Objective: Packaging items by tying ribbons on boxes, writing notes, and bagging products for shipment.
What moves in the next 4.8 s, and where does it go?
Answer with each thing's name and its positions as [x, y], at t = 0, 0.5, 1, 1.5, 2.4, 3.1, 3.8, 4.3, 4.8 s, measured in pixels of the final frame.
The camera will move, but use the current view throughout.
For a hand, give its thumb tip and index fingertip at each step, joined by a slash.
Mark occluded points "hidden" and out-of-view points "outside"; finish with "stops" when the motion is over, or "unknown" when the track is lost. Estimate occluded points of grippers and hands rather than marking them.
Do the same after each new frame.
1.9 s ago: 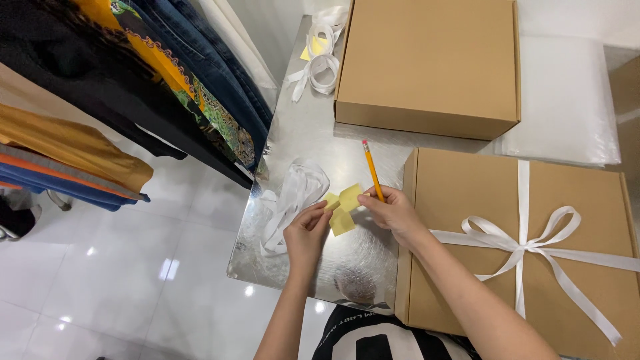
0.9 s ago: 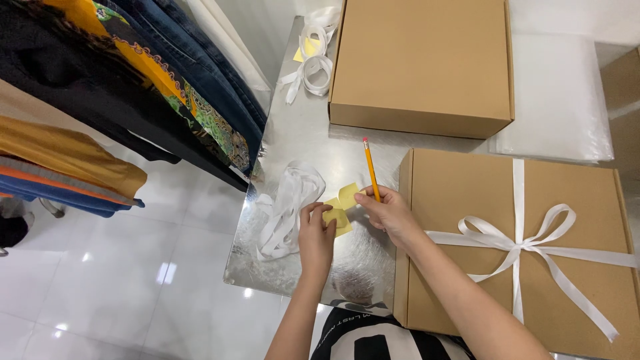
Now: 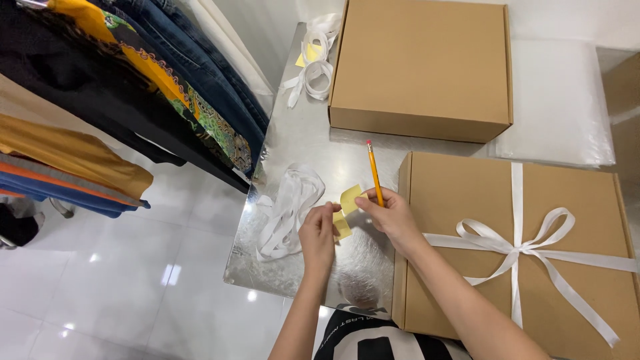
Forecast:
yellow pencil: [375, 174] [487, 189] [614, 202] [566, 161] [557, 169] [540, 166] [536, 160] [546, 162] [544, 165]
single yellow sticky note: [351, 199] [450, 213] [569, 222] [540, 183] [540, 193] [526, 191] [528, 188] [532, 189] [533, 191]
left hand: [328, 205]/[338, 212] [438, 208]/[444, 214] [546, 240]/[536, 225] [574, 242]/[557, 241] [513, 207]/[507, 195] [499, 193]/[493, 190] [520, 203]/[519, 185] stops
right hand: [354, 200]/[359, 199] [463, 218]/[468, 198] [584, 229]/[582, 221] [554, 183]/[550, 188] [555, 192]/[554, 197] [543, 189]/[543, 196] [535, 185]/[536, 191] [542, 187]/[543, 192] [545, 188]/[547, 194]

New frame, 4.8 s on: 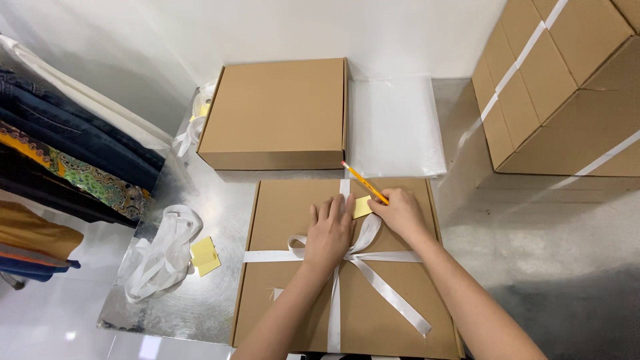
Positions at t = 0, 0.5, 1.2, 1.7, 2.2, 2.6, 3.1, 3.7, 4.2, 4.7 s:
yellow pencil: [366, 183] [370, 175] [371, 178] [376, 186] [375, 188] [445, 179] [399, 184] stops
single yellow sticky note: [362, 207] [364, 207] [361, 208] [368, 219] [371, 220] [365, 218] stops
cardboard box with white ribbon bow: [342, 259] [342, 259] [342, 259] [359, 271] stops
left hand: [353, 222]/[351, 200] [354, 226]/[355, 204] [327, 210]/[313, 193] [278, 232]/[261, 221] [363, 251]/[368, 233] [365, 253]/[367, 231] [362, 243]/[363, 221] stops
right hand: [368, 203]/[377, 208] [367, 196]/[385, 196] [369, 195]/[383, 197] [367, 214]/[388, 208] [369, 224]/[389, 208] [427, 163]/[389, 191] [368, 189]/[376, 201] [373, 192]/[378, 206] stops

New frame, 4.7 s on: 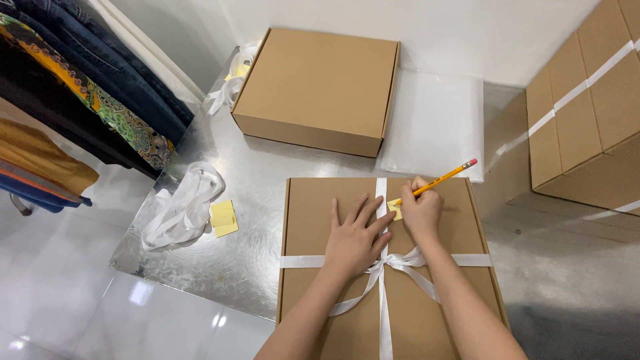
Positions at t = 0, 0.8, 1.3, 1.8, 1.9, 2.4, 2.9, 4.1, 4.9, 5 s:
yellow pencil: [434, 183] [438, 184] [455, 179] [446, 181] [445, 181] [448, 181] [451, 181] [456, 184] [465, 184] [452, 182]
right hand: [409, 183]/[410, 200] [412, 182]/[413, 200] [421, 177]/[420, 193] [415, 180]/[416, 197] [414, 181]/[415, 198] [417, 180]/[417, 196] [419, 182]/[421, 198] [425, 179]/[421, 195] [426, 168]/[425, 183] [408, 172]/[412, 189]

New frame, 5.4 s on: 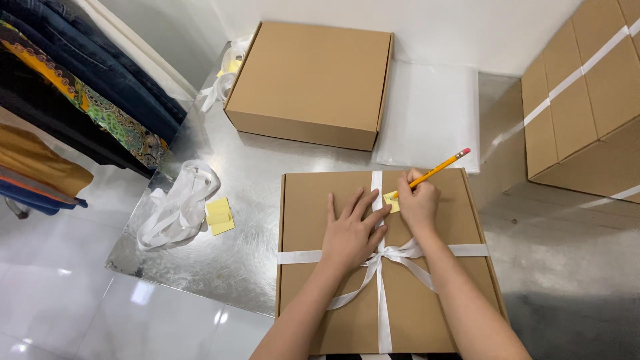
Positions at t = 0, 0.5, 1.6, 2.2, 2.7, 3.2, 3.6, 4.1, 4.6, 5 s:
yellow pencil: [431, 173] [431, 171] [467, 177] [467, 180] [440, 171] [448, 177] [455, 180] [453, 180] [444, 178] [449, 177]
left hand: [385, 228]/[390, 209] [384, 227]/[390, 209] [382, 229]/[393, 208] [383, 228]/[393, 209] [383, 227]/[395, 210] [396, 224]/[401, 206] [401, 216]/[402, 209] [402, 225]/[404, 208] stops
right hand: [404, 174]/[407, 192] [405, 177]/[408, 192] [443, 159]/[434, 174] [422, 170]/[429, 184] [405, 174]/[419, 193] [407, 169]/[409, 182] [412, 170]/[414, 175] [403, 175]/[417, 189] [408, 176]/[419, 194] [407, 172]/[418, 195]

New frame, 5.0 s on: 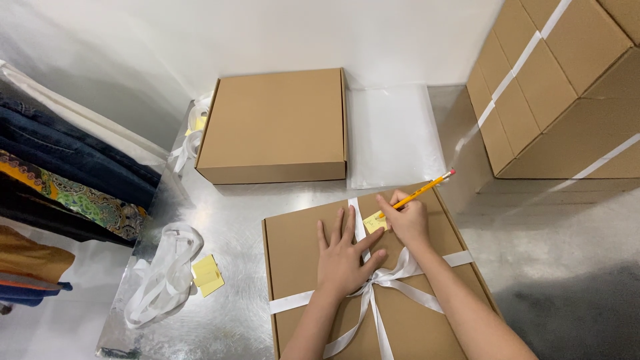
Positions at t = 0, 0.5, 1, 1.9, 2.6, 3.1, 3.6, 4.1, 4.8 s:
yellow pencil: [417, 193] [413, 193] [410, 192] [414, 192] [417, 192] [423, 193] [423, 192] [421, 192] [438, 192]
right hand: [378, 196]/[393, 215] [383, 200]/[391, 216] [381, 200]/[390, 215] [388, 200]/[393, 215] [391, 199]/[395, 214] [394, 198]/[398, 214] [396, 197]/[399, 213] [396, 199]/[399, 214] [403, 189]/[405, 204]

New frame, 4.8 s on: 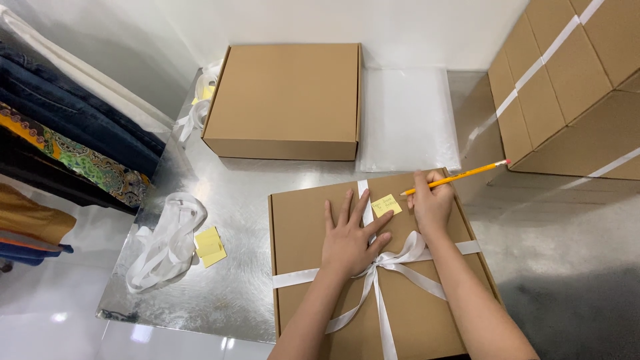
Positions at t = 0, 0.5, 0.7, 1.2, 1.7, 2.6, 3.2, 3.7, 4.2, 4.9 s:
yellow pencil: [455, 177] [403, 182] [370, 182] [305, 164] [243, 167] [246, 160] [246, 160] [246, 160] hidden hidden
cardboard box with white ribbon bow: [375, 263] [375, 263] [375, 263] [375, 263] [375, 263] [376, 262] [363, 267] [375, 255] [631, 109] outside
left hand: [390, 235]/[393, 214] [370, 210]/[376, 205] [378, 213]/[379, 201] [297, 157]/[313, 159] [246, 167]/[242, 161] [267, 285]/[277, 276] [254, 304]/[275, 287] unknown
right hand: [416, 173]/[418, 188] [418, 171]/[419, 152] [395, 174]/[390, 157] [381, 185]/[380, 154] [389, 174]/[399, 146] [494, 255]/[484, 241] [482, 305]/[467, 300] [514, 344]/[496, 325] outside outside

